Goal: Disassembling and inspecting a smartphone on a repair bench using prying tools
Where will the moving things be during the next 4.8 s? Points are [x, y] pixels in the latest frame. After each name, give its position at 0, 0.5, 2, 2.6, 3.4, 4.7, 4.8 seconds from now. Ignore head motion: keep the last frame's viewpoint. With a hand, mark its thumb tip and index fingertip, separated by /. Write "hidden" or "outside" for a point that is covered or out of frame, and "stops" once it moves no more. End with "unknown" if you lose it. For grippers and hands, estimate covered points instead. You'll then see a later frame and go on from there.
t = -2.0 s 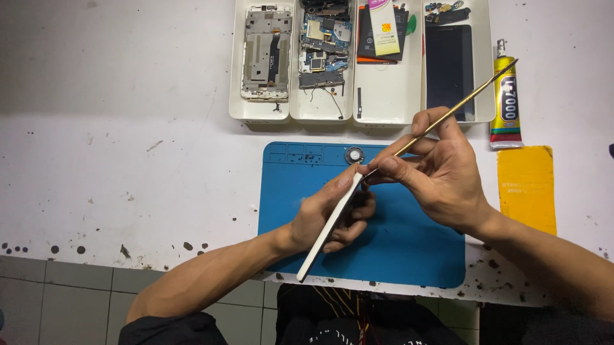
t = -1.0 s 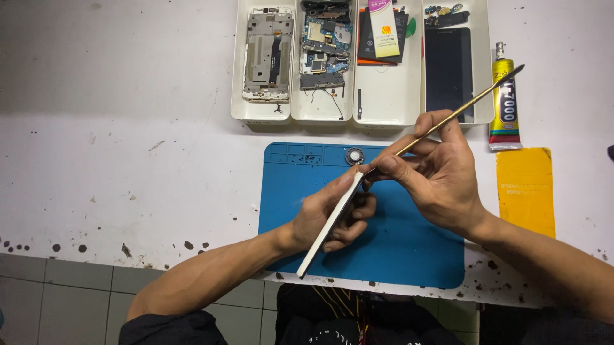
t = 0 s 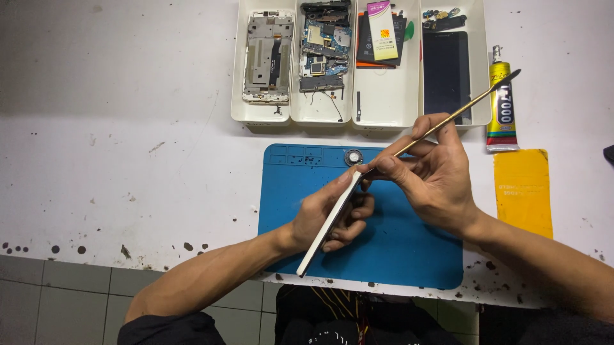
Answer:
white smartphone with black screen: [330, 223] [332, 221] [329, 246] [350, 267] [339, 234] [337, 221] [337, 219]
metal prying spudger: [444, 123] [438, 121] [563, 219] [438, 257] [557, 303] [448, 199] [449, 197]
left hand: [348, 171]/[376, 177] [350, 173]/[382, 169] [342, 236]/[367, 196] [373, 295]/[395, 255] [371, 243]/[347, 241] [370, 218]/[360, 197] [370, 217]/[362, 196]
right hand: [381, 161]/[412, 139] [384, 156]/[412, 137] [489, 228]/[466, 226] [370, 259]/[372, 245] [499, 287]/[487, 261] [418, 208]/[398, 190] [412, 205]/[397, 189]

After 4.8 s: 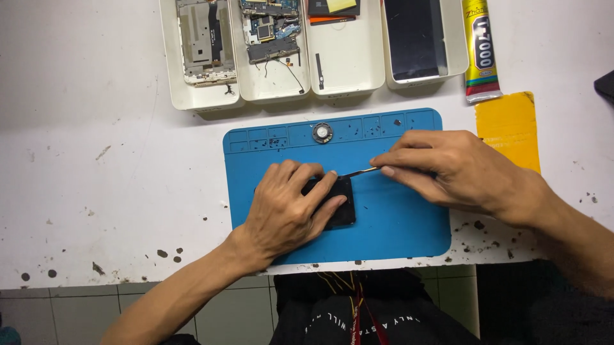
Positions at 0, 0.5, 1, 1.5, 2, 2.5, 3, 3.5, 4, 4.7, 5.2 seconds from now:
left hand: [345, 196]/[333, 175] [347, 212]/[334, 178] [350, 221]/[335, 179] stops
right hand: [388, 177]/[370, 161] [395, 177]/[378, 164] [393, 175]/[376, 163] [392, 174]/[377, 161] [389, 174]/[375, 162] [392, 173]/[381, 160] [392, 173]/[379, 159] [393, 175]/[380, 160] [391, 174]/[373, 161] [396, 175]/[385, 162] [387, 174]/[374, 162]

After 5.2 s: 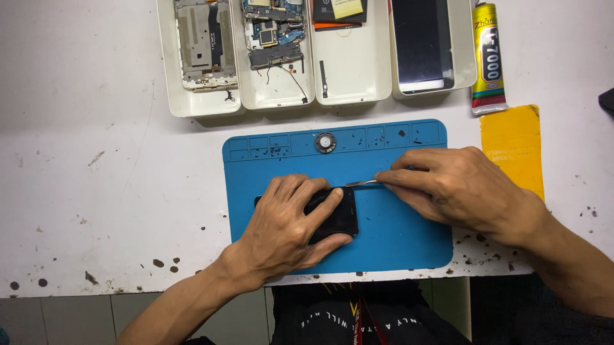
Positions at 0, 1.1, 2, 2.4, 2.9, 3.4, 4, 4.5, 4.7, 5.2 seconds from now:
white smartphone with black screen: [308, 215] [307, 221] [320, 233] [324, 241] [323, 238] [353, 252] [337, 258] [347, 271] [343, 265] [338, 263]
metal prying spudger: [425, 173] [404, 168] [408, 261] [410, 260] [459, 240] [432, 281] [445, 285] [443, 288] [439, 285] [425, 292]
left hand: [353, 237]/[339, 193] [319, 255]/[319, 207] [322, 253]/[330, 231] [317, 253]/[323, 241] [317, 248]/[324, 238] [344, 249]/[359, 249] [322, 258]/[325, 248] [334, 281]/[330, 275] stops
right hand: [391, 188]/[378, 175] [356, 171]/[369, 170] [365, 254]/[362, 233] [367, 243]/[367, 236] [397, 245]/[395, 222] [378, 264]/[378, 255] [376, 263]/[381, 255] [378, 265]/[377, 261] [381, 259]/[375, 256] [371, 262]/[366, 256]

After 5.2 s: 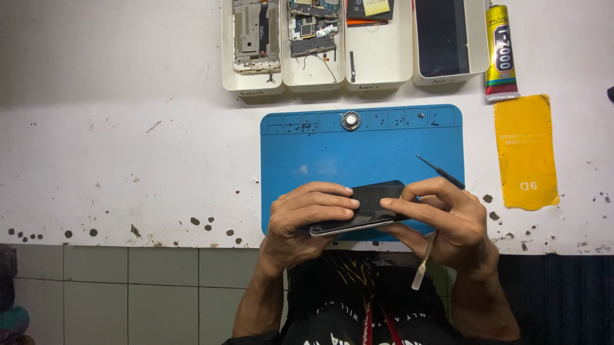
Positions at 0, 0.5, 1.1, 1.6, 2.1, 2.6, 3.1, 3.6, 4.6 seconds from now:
white smartphone with black screen: [357, 210] [356, 210] [366, 208] [366, 207] [369, 208] [380, 208] [378, 212] [374, 213] [386, 233]
metal prying spudger: [434, 238] [434, 239] [444, 243] [445, 236] [444, 232] [446, 230] [434, 228] [429, 228] [449, 252]
left hand: [354, 222]/[353, 219] [357, 221]/[350, 214] [356, 235]/[340, 182] [338, 222]/[324, 211] [336, 223]/[331, 218] [330, 222]/[316, 180] [348, 230]/[322, 190] [349, 225]/[340, 206] [367, 236]/[372, 219]
right hand: [386, 216]/[382, 205] [385, 216]/[380, 208] [399, 218]/[400, 212] [399, 215]/[406, 204] [402, 216]/[408, 201] [406, 220]/[419, 208] [397, 206]/[402, 202] [394, 206]/[398, 201] [412, 240]/[404, 226]

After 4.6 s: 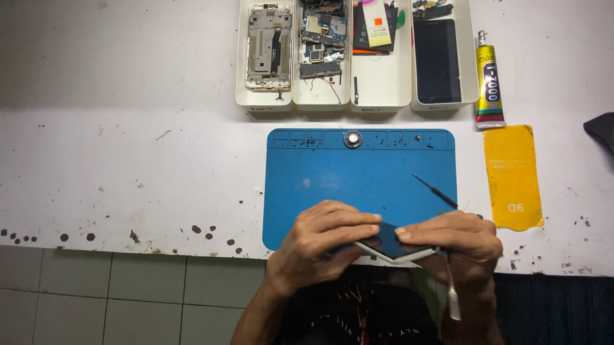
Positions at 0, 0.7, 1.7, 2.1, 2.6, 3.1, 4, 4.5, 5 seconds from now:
white smartphone with black screen: [389, 243] [371, 231] [376, 222] [373, 229] [345, 208] [347, 197] [363, 200] [357, 195] [382, 189]
metal prying spudger: [448, 264] [443, 250] [442, 248] [435, 254] [459, 219] [410, 209] [349, 221] [292, 199] [294, 194]
left hand: [371, 246]/[377, 229] [350, 228]/[352, 225] [334, 224]/[339, 216] [350, 230]/[340, 221] [320, 198]/[310, 180] [336, 226]/[330, 179] [360, 231]/[356, 208] [294, 187]/[291, 185] [307, 193]/[302, 182]
right hand: [414, 251]/[405, 238] [395, 249]/[397, 218] [395, 237]/[397, 218] [395, 238]/[385, 221] [410, 224]/[413, 189] [409, 203]/[407, 200] [359, 228]/[351, 220] [362, 217]/[360, 181] [390, 196]/[389, 179]

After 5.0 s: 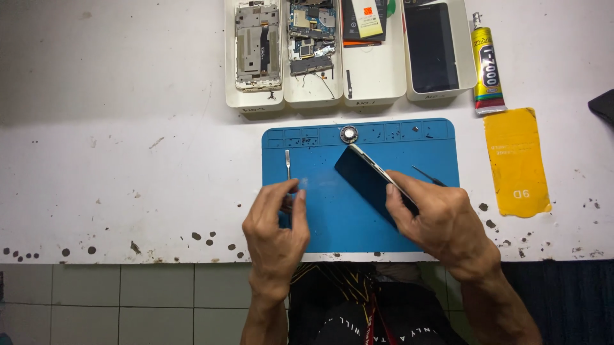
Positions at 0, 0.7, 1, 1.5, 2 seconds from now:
white smartphone with black screen: [379, 184] [365, 200] [362, 196] [368, 197] [366, 199]
small black screwdriver: [435, 181] [435, 181] [435, 181] [420, 192] [417, 198]
left hand: [302, 194]/[297, 183] [344, 203]/[341, 178] [344, 200]/[336, 177] [355, 218]/[343, 189] [358, 250]/[352, 214]
right hand: [388, 191]/[386, 174] [383, 208]/[387, 212] [432, 201]/[443, 177] [424, 203]/[426, 194] [429, 212]/[430, 186]

